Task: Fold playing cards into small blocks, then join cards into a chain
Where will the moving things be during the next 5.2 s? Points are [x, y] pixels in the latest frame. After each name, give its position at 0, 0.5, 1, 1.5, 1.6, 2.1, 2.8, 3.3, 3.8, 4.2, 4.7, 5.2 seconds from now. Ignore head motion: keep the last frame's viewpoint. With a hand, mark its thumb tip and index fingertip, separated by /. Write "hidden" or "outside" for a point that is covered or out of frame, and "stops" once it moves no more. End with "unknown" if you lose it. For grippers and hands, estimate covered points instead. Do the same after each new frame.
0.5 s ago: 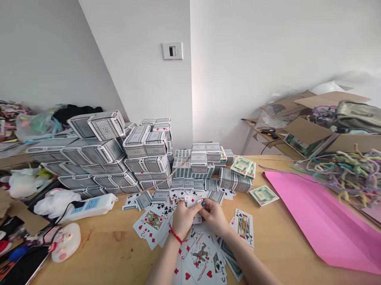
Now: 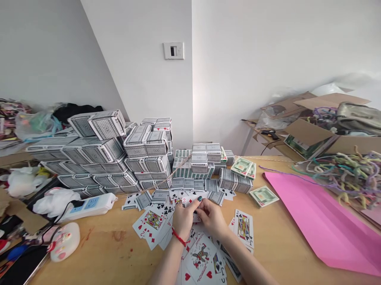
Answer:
folded two of diamonds playing card: [196, 214] [197, 205] [197, 208] [196, 204] [196, 203] [197, 205] [197, 208] [194, 217] [194, 211] [190, 211] [195, 198] [198, 202]
right hand: [198, 210]/[203, 214] [202, 202]/[201, 204] [205, 200]/[203, 205] [201, 196]/[202, 200] [201, 196]/[201, 199] [202, 197]/[201, 197] [204, 199]/[202, 201] [196, 203]/[198, 211] [200, 200]/[196, 206] [198, 204]/[192, 207] [204, 198]/[202, 202] [206, 196]/[203, 202]

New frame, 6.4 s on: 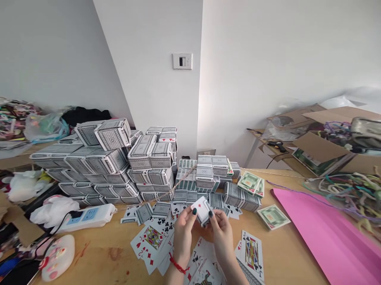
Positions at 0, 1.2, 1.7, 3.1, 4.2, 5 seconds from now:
folded two of diamonds playing card: [202, 211] [201, 219] [202, 221] [203, 228] [201, 224] [199, 217]
left hand: [196, 212]/[199, 209] [193, 215]/[195, 208] [195, 216]/[199, 211] [199, 222]/[203, 225] [198, 218]/[198, 227] [195, 216]/[198, 211]
right hand: [210, 214]/[209, 216] [211, 214]/[209, 218] [210, 214]/[208, 216] [207, 216]/[204, 223] [205, 215]/[203, 221] [200, 218]/[199, 212]

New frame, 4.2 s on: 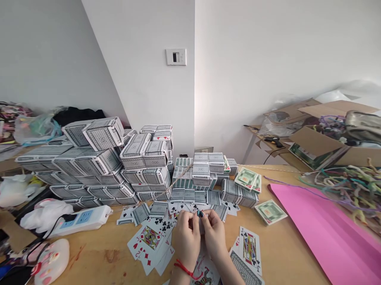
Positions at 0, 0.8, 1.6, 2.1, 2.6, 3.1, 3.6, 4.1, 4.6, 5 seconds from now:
folded two of diamonds playing card: [199, 222] [197, 215] [200, 224] [203, 222] [203, 218] [202, 215] stops
left hand: [196, 216]/[196, 225] [192, 215]/[196, 209] [197, 216]/[199, 212] [192, 216]/[193, 216] [202, 229]/[204, 232] [196, 223]/[199, 204] [195, 222]/[199, 205] [195, 222]/[200, 204] [195, 225]/[201, 205] [198, 224]/[201, 205]
right hand: [202, 213]/[201, 219] [198, 216]/[197, 210] [202, 213]/[196, 219] [205, 210]/[193, 221] [206, 210]/[205, 217] [205, 211]/[205, 201] [203, 213]/[205, 201] [204, 211]/[205, 201] [204, 212]/[206, 201] [202, 214]/[203, 206]

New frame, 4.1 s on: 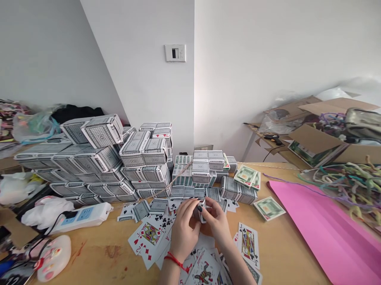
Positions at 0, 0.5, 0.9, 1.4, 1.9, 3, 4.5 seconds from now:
left hand: [194, 219]/[199, 201] [195, 221]/[200, 201] [197, 220]/[200, 202] [199, 225]/[204, 203] [198, 214]/[204, 215] [206, 223]/[203, 202] [193, 220]/[198, 202]
right hand: [203, 208]/[204, 198] [203, 209]/[205, 198] [201, 211]/[202, 203] [203, 211]/[202, 206] [196, 222]/[201, 202] [210, 213]/[205, 196] [205, 209]/[201, 214]

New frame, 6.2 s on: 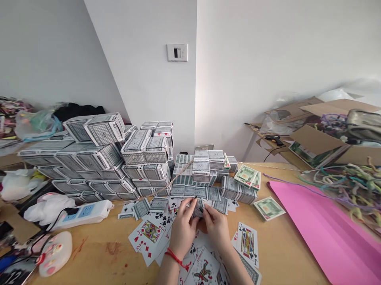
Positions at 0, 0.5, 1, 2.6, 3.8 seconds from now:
left hand: [194, 216]/[198, 199] [195, 209]/[194, 215] [186, 205]/[189, 220] [163, 204]/[168, 216] [190, 207]/[190, 208]
right hand: [203, 209]/[199, 210] [201, 207]/[200, 218] [199, 210]/[196, 217] unknown

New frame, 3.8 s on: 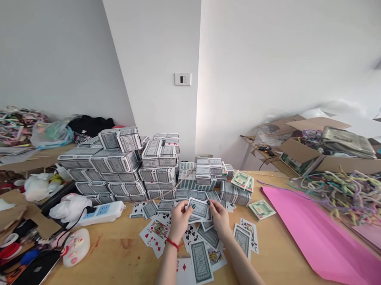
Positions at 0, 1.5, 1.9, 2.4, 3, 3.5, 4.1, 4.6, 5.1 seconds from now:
eight of diamonds playing card: [198, 210] [208, 207] [205, 207] [200, 205] [199, 211] [197, 208] [191, 206] [196, 206] [199, 209]
playing card with blue patterned back: [200, 212] [209, 205] [208, 209] [217, 208] [209, 202] [201, 212] [203, 207] [199, 206] [199, 205]
left hand: [194, 206]/[194, 207] [202, 208]/[201, 205] [197, 204]/[198, 206] [193, 204]/[191, 202] [191, 208]/[189, 202] [189, 206]/[185, 201] [183, 207]/[186, 201] [192, 206]/[186, 198] [196, 207]/[195, 207]
right hand: [211, 201]/[208, 201] [221, 198]/[217, 200] [216, 197]/[213, 202] [223, 198]/[221, 198] [220, 203]/[221, 202] [210, 211]/[207, 210] [203, 221]/[196, 218] [208, 207]/[203, 211] [208, 207]/[206, 207]

